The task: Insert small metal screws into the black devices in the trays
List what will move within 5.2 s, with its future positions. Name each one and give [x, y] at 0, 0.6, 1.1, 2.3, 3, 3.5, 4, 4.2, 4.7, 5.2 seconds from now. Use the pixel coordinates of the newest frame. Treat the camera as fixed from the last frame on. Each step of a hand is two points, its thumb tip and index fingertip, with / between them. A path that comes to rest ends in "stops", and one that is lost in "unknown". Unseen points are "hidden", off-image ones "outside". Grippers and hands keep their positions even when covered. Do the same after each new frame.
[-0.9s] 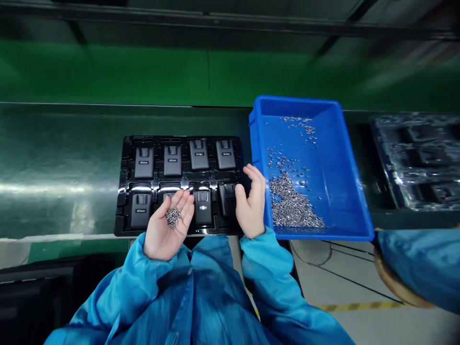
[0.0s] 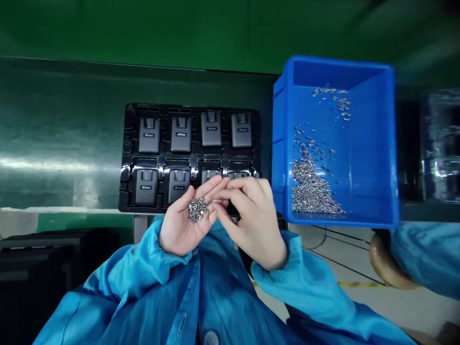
handful of small metal screws: [198, 209] [200, 208] [199, 209] [202, 206] [205, 209] [210, 204] [219, 209] [218, 209] [214, 208] [212, 209]
small metal screw: hidden hidden hidden hidden hidden [232, 197] [250, 171] [248, 170] hidden hidden
left hand: [194, 185]/[218, 176] [198, 185]/[221, 175] [198, 186]/[219, 179] [197, 186]/[220, 176] [204, 189]/[224, 178] [206, 186]/[226, 179] [218, 191]/[238, 188] [217, 191]/[237, 187] [212, 190]/[232, 186] [208, 191]/[229, 185]
right hand: [220, 203]/[217, 200] [216, 205]/[214, 204] [211, 213]/[208, 213] [215, 207]/[213, 207] [218, 204]/[217, 206] [241, 194]/[239, 195] [256, 169]/[256, 173] [253, 168]/[254, 173] [252, 175]/[248, 173] [231, 200]/[229, 198]

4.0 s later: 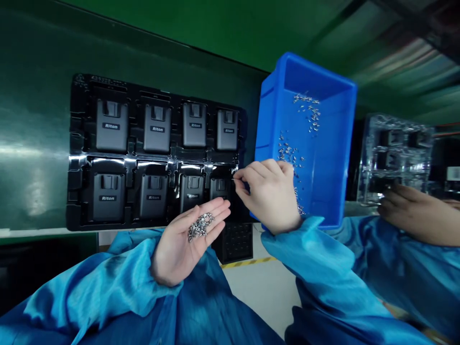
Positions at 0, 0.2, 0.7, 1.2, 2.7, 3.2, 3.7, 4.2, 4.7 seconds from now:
handful of small metal screws: [201, 225] [200, 224] [195, 224] [193, 226] [189, 230] [189, 231] [188, 233] [188, 230] [188, 227]
left hand: [200, 204]/[221, 199] [199, 203]/[220, 197] [193, 203]/[214, 197] [188, 205]/[213, 198] [189, 207]/[210, 199] [191, 208]/[211, 199] [191, 208]/[208, 195] [189, 207]/[208, 197] [188, 205]/[208, 196]
right hand: [239, 176]/[239, 181] [236, 175]/[236, 180] [235, 183]/[231, 180] [216, 219]/[213, 215] [198, 225]/[201, 227] [199, 223]/[202, 225] [197, 220]/[200, 223] [200, 219]/[201, 224] [203, 219]/[203, 221]

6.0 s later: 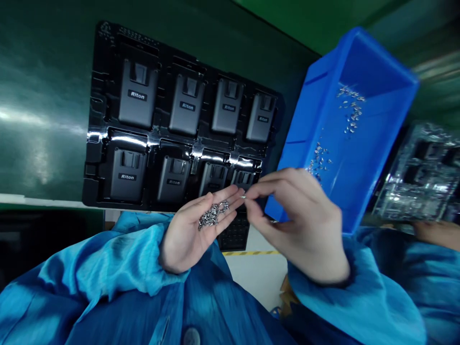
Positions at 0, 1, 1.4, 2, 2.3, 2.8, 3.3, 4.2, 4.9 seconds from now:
handful of small metal screws: [213, 214] [200, 210] [203, 210] [205, 215] [204, 216] [202, 214] [198, 212] stops
small metal screw: [244, 196] [238, 171] hidden hidden hidden hidden hidden hidden hidden
small metal screw: hidden hidden hidden hidden hidden [221, 204] [230, 168] [223, 168] hidden
left hand: [212, 191]/[236, 187] [199, 189]/[221, 182] [202, 187]/[228, 183] [206, 192]/[231, 186] [206, 193]/[229, 186] [203, 191]/[225, 186] [197, 190]/[219, 185] [197, 190]/[217, 184] [193, 188]/[219, 182]
right hand: [250, 193]/[251, 197] [245, 172]/[242, 172] [248, 187]/[243, 182] [227, 201]/[225, 203] [226, 204]/[221, 205] [230, 198]/[229, 200] [237, 165]/[234, 167] [230, 168]/[226, 170] [215, 204]/[212, 203]

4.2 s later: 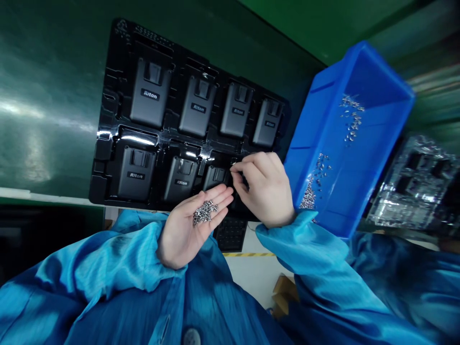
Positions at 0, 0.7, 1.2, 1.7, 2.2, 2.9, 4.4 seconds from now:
small metal screw: hidden hidden hidden hidden hidden [216, 206] [210, 169]
left hand: [205, 191]/[224, 186] [201, 189]/[226, 184] [207, 192]/[231, 184] [211, 194]/[231, 184] [208, 192]/[224, 198] [207, 193]/[225, 195] [198, 190]/[218, 185]
right hand: [238, 171]/[233, 172] [223, 205]/[221, 205] [221, 202]/[221, 205] [219, 203]/[219, 203] [218, 205]/[214, 202] [226, 202]/[223, 205] [223, 179]/[213, 168]

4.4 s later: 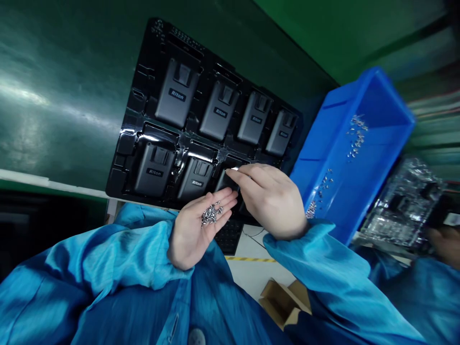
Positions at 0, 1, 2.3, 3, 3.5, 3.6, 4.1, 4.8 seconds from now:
handful of small metal screws: [211, 214] [207, 211] [182, 208] [178, 208] [185, 212] [184, 216] stops
left hand: [213, 191]/[231, 188] [209, 189]/[233, 188] [183, 184]/[207, 179] [178, 183]/[201, 178] [182, 185]/[212, 184] [183, 185]/[214, 187] [185, 187]/[214, 192] [184, 188]/[212, 191]
right hand: [238, 182]/[228, 171] [233, 197]/[224, 192] [226, 167]/[222, 168] [220, 173]/[214, 168] [205, 198]/[197, 197] [198, 204]/[188, 204] [196, 205]/[194, 208] [207, 189]/[204, 193]

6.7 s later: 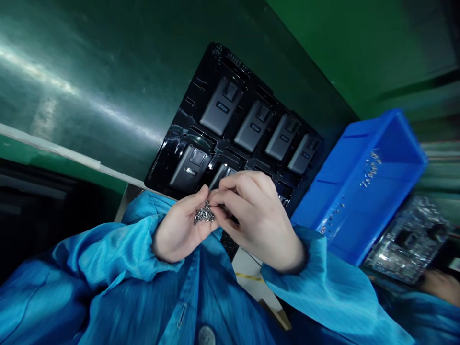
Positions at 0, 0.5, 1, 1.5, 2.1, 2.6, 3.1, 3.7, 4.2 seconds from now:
handful of small metal screws: [204, 214] [198, 209] [195, 207] [196, 208] [197, 210] [190, 207] [172, 200] [172, 200] [176, 203]
small metal screw: hidden hidden hidden hidden hidden [219, 189] [209, 157] [207, 160] hidden
left hand: [206, 187]/[228, 193] [199, 184]/[220, 186] [197, 182]/[218, 182] [198, 183]/[217, 188] [200, 183]/[220, 186] [191, 181]/[215, 180] [168, 175]/[192, 169] [167, 175]/[193, 169] [172, 178]/[198, 170]
right hand: [216, 203]/[213, 202] [212, 198]/[209, 200] [209, 195]/[208, 197] [211, 197]/[205, 196] [214, 199]/[211, 204] [225, 180]/[222, 184] [218, 153]/[213, 157] [218, 168]/[209, 159] [193, 189]/[190, 191]

